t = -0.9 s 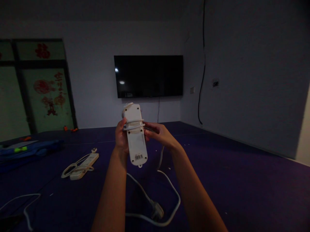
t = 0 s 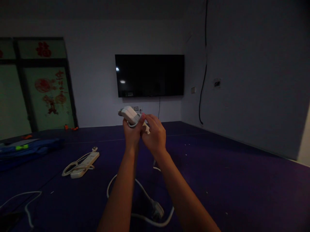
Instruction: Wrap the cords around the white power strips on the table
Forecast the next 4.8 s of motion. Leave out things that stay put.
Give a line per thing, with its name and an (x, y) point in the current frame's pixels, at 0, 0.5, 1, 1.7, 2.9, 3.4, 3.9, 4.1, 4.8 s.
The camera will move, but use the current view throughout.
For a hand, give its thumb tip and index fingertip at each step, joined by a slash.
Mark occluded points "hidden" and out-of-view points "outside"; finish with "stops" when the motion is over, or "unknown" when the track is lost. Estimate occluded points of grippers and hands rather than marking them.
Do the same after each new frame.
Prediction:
white power strip with blue sockets and cord: (133, 119) (127, 140) (135, 142) (140, 120) (141, 142) (142, 118) (132, 133) (133, 137) (136, 138)
left hand: (142, 117)/(133, 114) (120, 119)/(137, 114) (132, 121)/(145, 122) unknown
right hand: (142, 128)/(140, 115) (153, 129)/(149, 128) (143, 132)/(138, 130) (143, 126)/(144, 112) (144, 136)/(141, 134) (149, 125)/(150, 121) (145, 124)/(143, 123) (154, 128)/(150, 127) (139, 143)/(135, 126)

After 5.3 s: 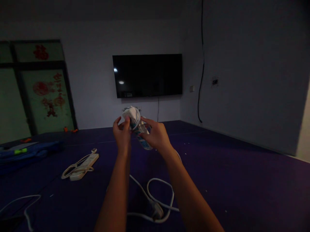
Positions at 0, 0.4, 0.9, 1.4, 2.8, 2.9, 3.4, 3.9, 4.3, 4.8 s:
white power strip with blue sockets and cord: (138, 126) (129, 121) (137, 133) (140, 136) (129, 158) (129, 158) (144, 161) (144, 159) (156, 167) (158, 166)
left hand: (128, 117)/(123, 117) (137, 116)/(132, 115) (124, 113)/(131, 117) (131, 114)/(140, 116) (140, 137)/(140, 141) (141, 138)/(139, 142) (150, 146)/(148, 144) (149, 146)/(143, 141) (172, 164)/(170, 159) (183, 210)/(176, 193)
right hand: (140, 135)/(139, 119) (139, 131)/(134, 123) (154, 121)/(149, 114) (140, 129)/(137, 125) (177, 119)/(172, 113) (181, 119)/(175, 113) (179, 117)/(172, 113) (163, 117)/(155, 116) (168, 119)/(163, 118) (182, 117)/(181, 115)

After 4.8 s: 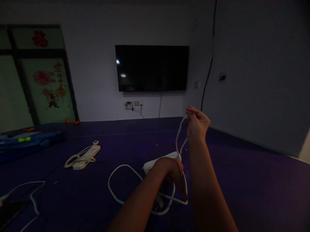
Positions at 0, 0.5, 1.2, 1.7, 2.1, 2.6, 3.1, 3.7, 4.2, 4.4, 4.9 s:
white power strip with blue sockets and cord: (160, 160) (166, 165) (166, 166) (157, 168) (156, 169) (158, 169) stops
right hand: (187, 113)/(187, 110) (206, 123)/(206, 117) (179, 118)/(174, 121) (136, 154)/(137, 145) (131, 166)/(129, 159) (141, 163)/(147, 161) (148, 119)/(150, 121) (162, 111)/(163, 112) (142, 144)/(142, 122) (140, 153)/(131, 133) (177, 117)/(176, 117)

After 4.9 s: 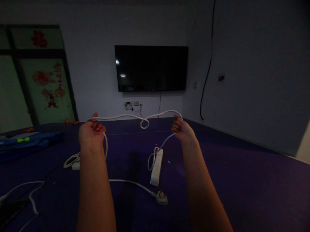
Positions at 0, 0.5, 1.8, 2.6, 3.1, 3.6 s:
left hand: (100, 121)/(98, 115) (78, 125)/(77, 124) (140, 110)/(127, 94) (152, 130)/(151, 127) (169, 138)/(167, 137) (134, 115)/(134, 121)
right hand: (175, 117)/(175, 117) (182, 131)/(183, 129) (126, 133)/(125, 133) (166, 107)/(162, 107) (165, 107)/(163, 101) (146, 143)/(148, 122)

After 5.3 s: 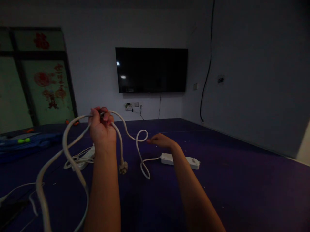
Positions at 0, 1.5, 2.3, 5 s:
left hand: (91, 108)/(98, 110) (168, 143)/(162, 143) (161, 138)/(153, 132) (111, 105)/(99, 113)

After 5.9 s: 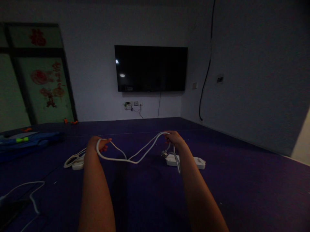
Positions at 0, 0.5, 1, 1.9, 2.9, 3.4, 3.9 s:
white power strip with blue sockets and cord: (185, 162) (186, 162) (186, 163) (186, 166) (188, 162) (189, 156) (184, 147)
left hand: (112, 139)/(108, 143) (119, 131)/(115, 131) (163, 158)/(162, 155) (147, 126)/(146, 130) (92, 110)/(98, 112) (105, 114)/(110, 120) (115, 123)/(120, 118)
right hand: (165, 136)/(163, 134) (163, 133)/(166, 129) (162, 132)/(163, 127) (158, 142)/(154, 137) (160, 138)/(155, 139) unknown

